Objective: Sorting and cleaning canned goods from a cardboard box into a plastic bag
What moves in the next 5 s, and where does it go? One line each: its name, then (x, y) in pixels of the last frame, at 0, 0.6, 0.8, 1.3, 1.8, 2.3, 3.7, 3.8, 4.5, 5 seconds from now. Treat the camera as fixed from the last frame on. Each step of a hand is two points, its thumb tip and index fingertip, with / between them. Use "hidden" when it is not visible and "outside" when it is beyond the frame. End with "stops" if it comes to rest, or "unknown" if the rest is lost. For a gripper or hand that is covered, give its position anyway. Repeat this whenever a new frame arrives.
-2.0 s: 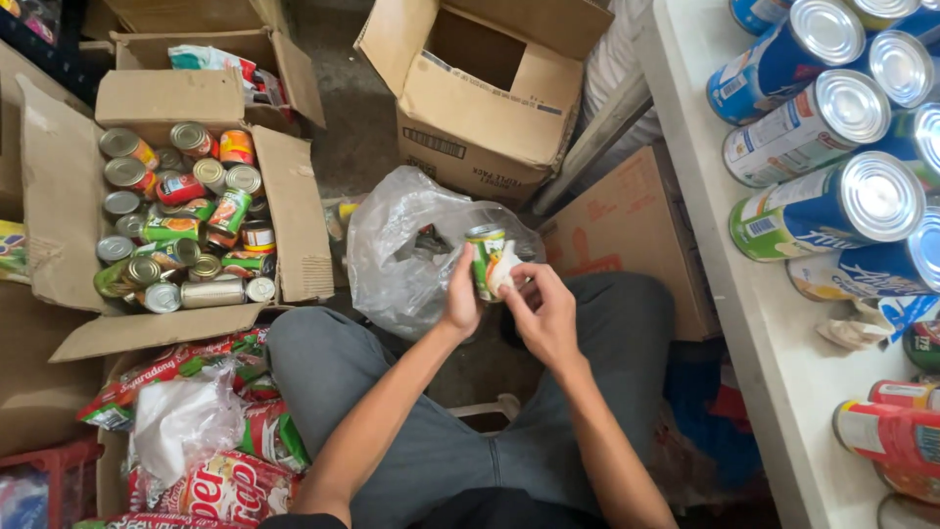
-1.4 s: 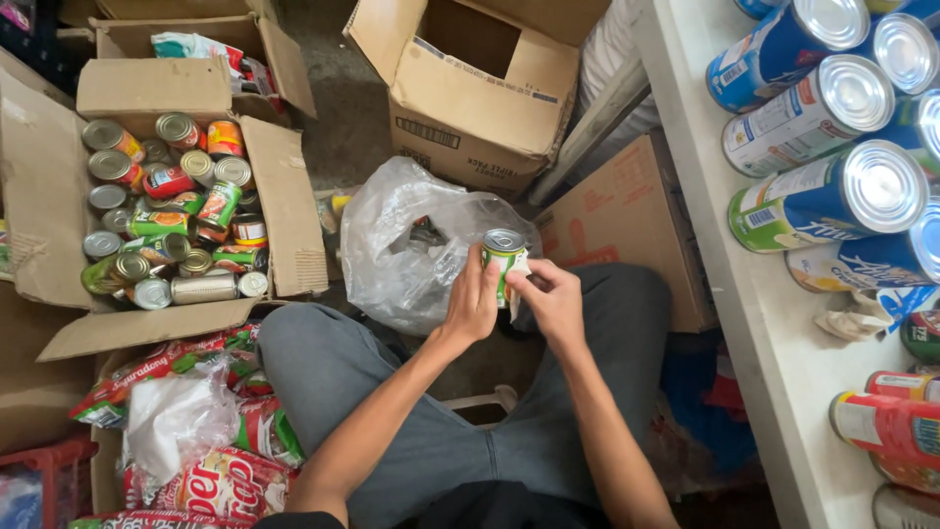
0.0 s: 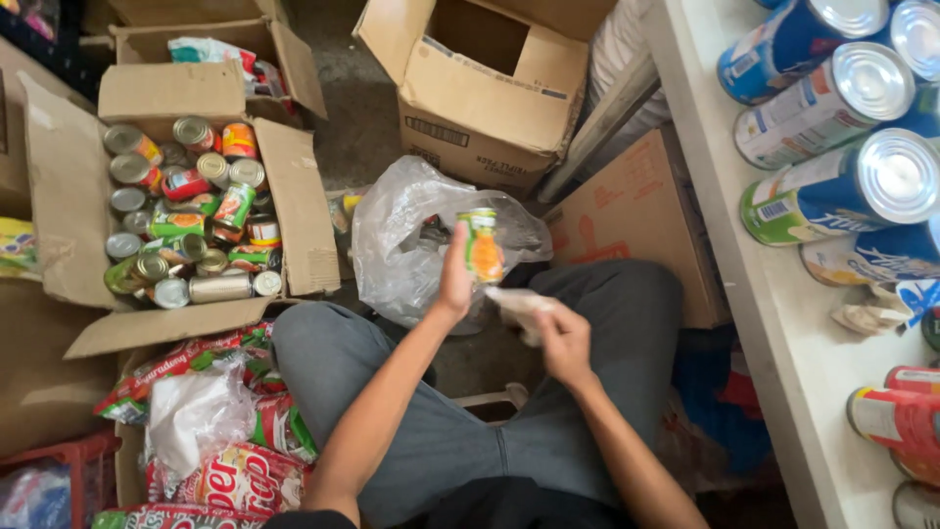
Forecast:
green-labelled can: (480, 245) (581, 248) (699, 279) outside outside outside outside outside hidden hidden
crumpled white wiping cloth: (521, 310) (539, 316) (575, 334) (602, 313) (615, 316) (621, 317) (612, 339) (586, 324) (558, 260) (553, 271)
left hand: (457, 225)/(490, 234) (610, 258)/(618, 218) (764, 336)/(743, 249) outside outside outside unknown
right hand: (536, 313)/(530, 309) (539, 322)/(533, 322) (574, 343)/(574, 328) (611, 315)/(609, 311) (626, 317)/(621, 317) (630, 320)/(626, 323) (623, 348)/(615, 357) (597, 327)/(590, 336) (560, 253)/(558, 254) (559, 266)/(555, 266)

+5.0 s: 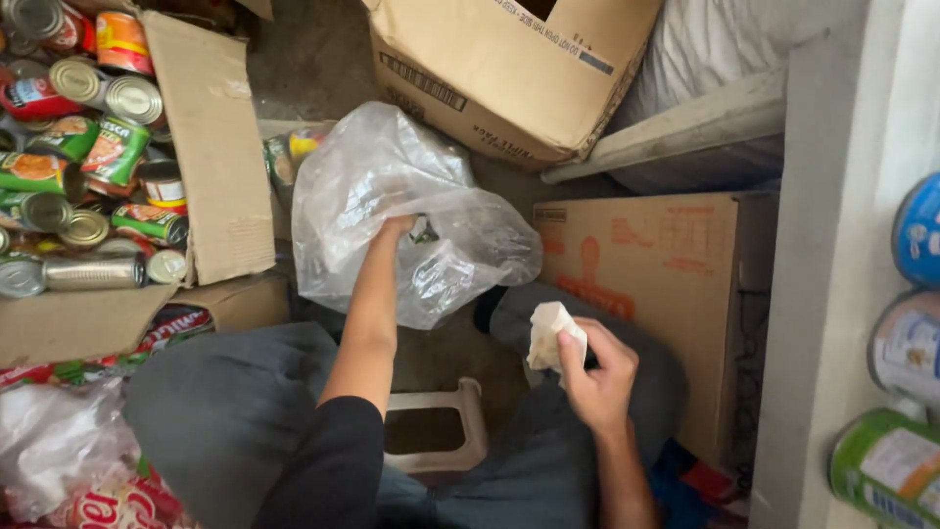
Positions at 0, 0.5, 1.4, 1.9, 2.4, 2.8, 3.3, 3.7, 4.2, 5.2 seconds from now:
crumpled white wiping cloth: (552, 335) (565, 335) (585, 332) (492, 333) (542, 341) (532, 350) (486, 338) (461, 353) (509, 337) (483, 341)
small red and orange can: hidden hidden (435, 239) (419, 331) (450, 327) (438, 315) (461, 351) (444, 328) (473, 356) (457, 339)
left hand: (422, 218)/(420, 215) (429, 225)/(423, 217) (454, 264)/(426, 223) (440, 344)/(436, 288) (484, 362)/(461, 285) (409, 289)/(467, 292) (462, 335)/(470, 309) (443, 317)/(454, 307) (467, 321)/(482, 335) (453, 306)/(462, 314)
right hand: (562, 331)/(557, 328) (577, 332)/(577, 318) (599, 339)/(597, 321) (519, 343)/(503, 344) (560, 364)/(547, 343) (543, 370)/(532, 355) (482, 368)/(478, 361) (459, 370)/(462, 369) (486, 344)/(491, 355) (482, 341)/(485, 351)

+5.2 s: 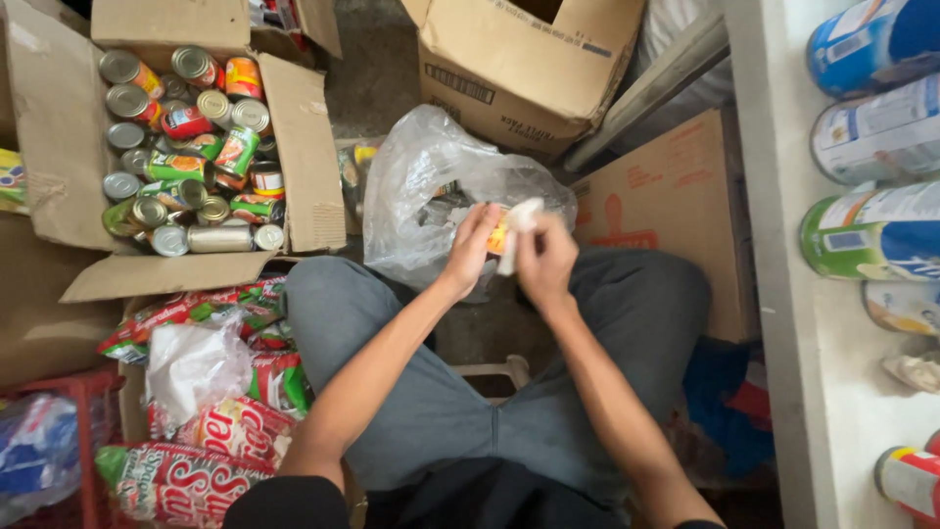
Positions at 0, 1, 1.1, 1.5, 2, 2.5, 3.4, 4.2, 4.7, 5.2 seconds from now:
crumpled white wiping cloth: (519, 229) (508, 227) (522, 221) (532, 227) (533, 229) (528, 219) (525, 228) (529, 223) (539, 217) (512, 208)
left hand: (493, 204)/(501, 218) (486, 193)/(504, 213) (492, 199)/(506, 221) (498, 206)/(511, 210) (499, 210)/(490, 201) (489, 207)/(508, 218) (465, 197)/(502, 202) (489, 209)/(508, 222) (475, 195)/(496, 199) (481, 200)/(502, 196)
right hand: (517, 230)/(520, 237) (507, 228)/(513, 229) (518, 221)/(523, 230) (537, 215)/(536, 225) (538, 222)/(542, 222) (515, 229)/(521, 243) (535, 216)/(529, 228) (512, 229)/(519, 237) (543, 209)/(545, 216) (505, 231)/(500, 226)

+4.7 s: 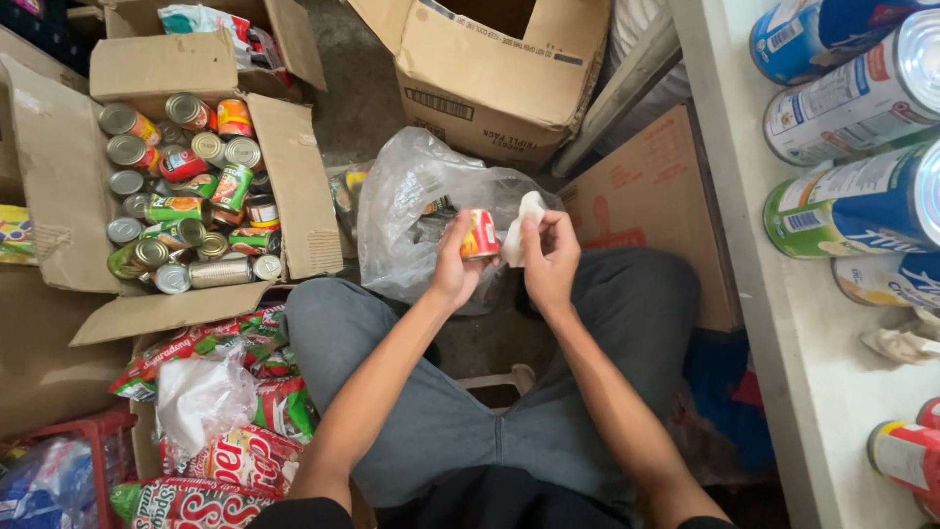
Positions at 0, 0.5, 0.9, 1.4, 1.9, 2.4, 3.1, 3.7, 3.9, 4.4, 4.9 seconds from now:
crumpled white wiping cloth: (523, 226) (493, 219) (495, 216) (508, 219) (496, 268) (502, 232) (502, 247) (503, 300) (511, 274) (503, 279) (544, 234)
small red and orange can: (477, 234) (476, 244) (482, 245) (475, 235) (451, 227) (482, 252) (484, 252) (492, 258) (490, 260) (487, 255) (487, 239)
left hand: (459, 209)/(481, 211) (466, 214)/(486, 208) (460, 216)/(482, 213) (461, 213)/(475, 213) (491, 236)/(458, 202) (496, 255)/(497, 232) (477, 256)/(495, 226) (482, 251)/(496, 233) (484, 249)/(498, 234) (484, 249)/(498, 230) (498, 251)/(493, 220)
right hand: (526, 218)/(528, 225) (489, 242)/(484, 238) (494, 235)/(494, 238) (506, 236)/(507, 225) (496, 252)/(493, 257) (493, 251)/(494, 248) (501, 242)/(504, 245) (496, 274)/(494, 274) (507, 261)/(509, 262) (501, 259)/(501, 259) (552, 216)/(547, 218)

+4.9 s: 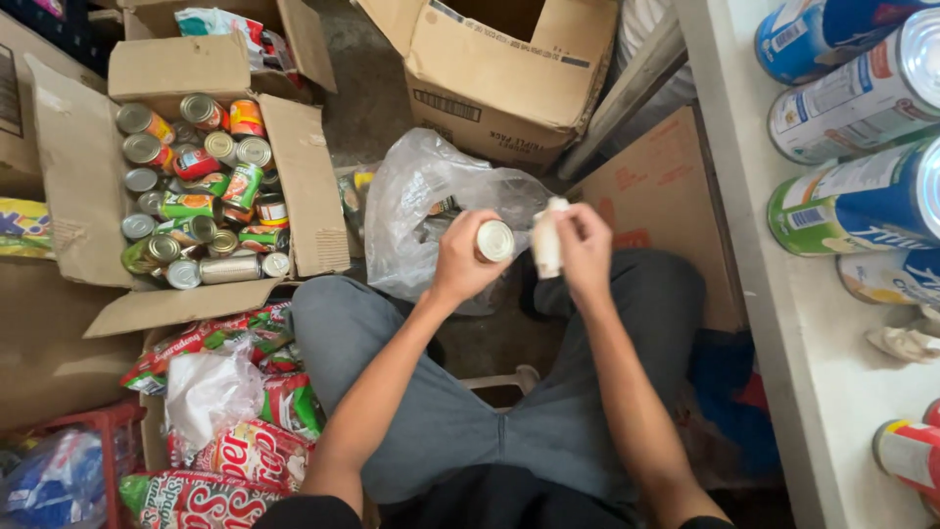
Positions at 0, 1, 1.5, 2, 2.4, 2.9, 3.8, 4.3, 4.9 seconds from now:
crumpled white wiping cloth: (548, 238) (511, 237) (510, 240) (504, 254) (526, 243) (529, 260) (574, 222) (550, 230) (506, 275)
small red and orange can: (492, 242) (500, 259) (503, 266) (515, 279) (514, 268) (495, 249) (495, 236) (493, 243) (482, 249)
left hand: (502, 255)/(498, 224) (499, 276)/(503, 232) (519, 307)/(520, 225) (523, 315)/(520, 286) (522, 279)/(525, 249) (511, 240)/(505, 260) (482, 216)/(503, 223) (519, 263)/(490, 224) (489, 244)/(480, 224)
right hand: (556, 221)/(551, 222) (511, 246)/(506, 241) (517, 248)/(514, 249) (515, 259)/(514, 257) (531, 243)/(523, 245) (525, 240)/(523, 243) (595, 215)/(588, 209) (568, 249)/(559, 215) (507, 258)/(506, 259)

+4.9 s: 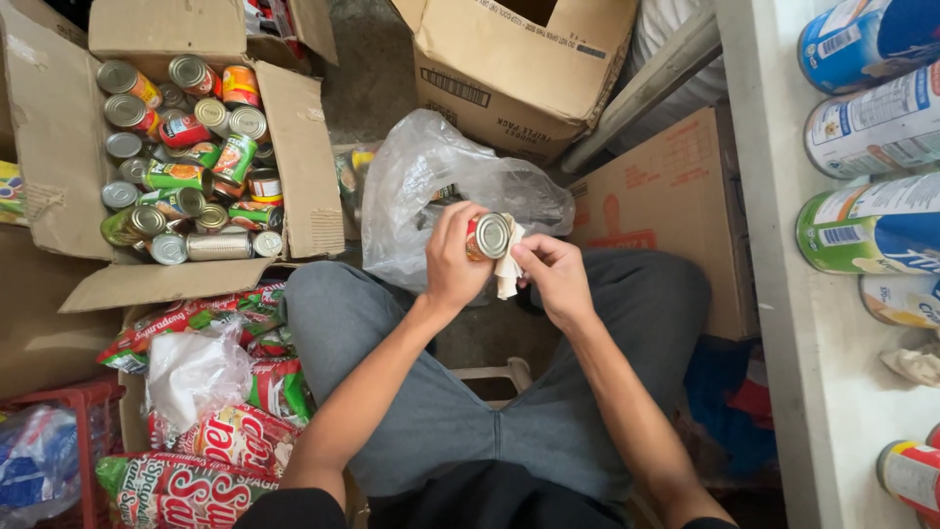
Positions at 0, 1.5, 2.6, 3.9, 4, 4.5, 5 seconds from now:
crumpled white wiping cloth: (510, 264) (585, 200) (510, 222) (514, 236) (515, 235) (530, 232) (567, 208)
small red and orange can: (488, 237) (517, 260) (505, 262) (491, 237) (492, 238) (504, 236) (475, 206)
left hand: (495, 232)/(488, 211) (526, 274)/(525, 235) (504, 274)/(501, 246) (496, 239)/(493, 218) (500, 238)/(495, 215) (509, 256)/(505, 218) (474, 203)/(482, 191)
right hand: (512, 247)/(510, 248) (597, 208)/(594, 203) (520, 246)/(521, 247) (513, 234)/(510, 240) (517, 232)/(513, 237) (525, 228)/(525, 232) (566, 216)/(575, 212)

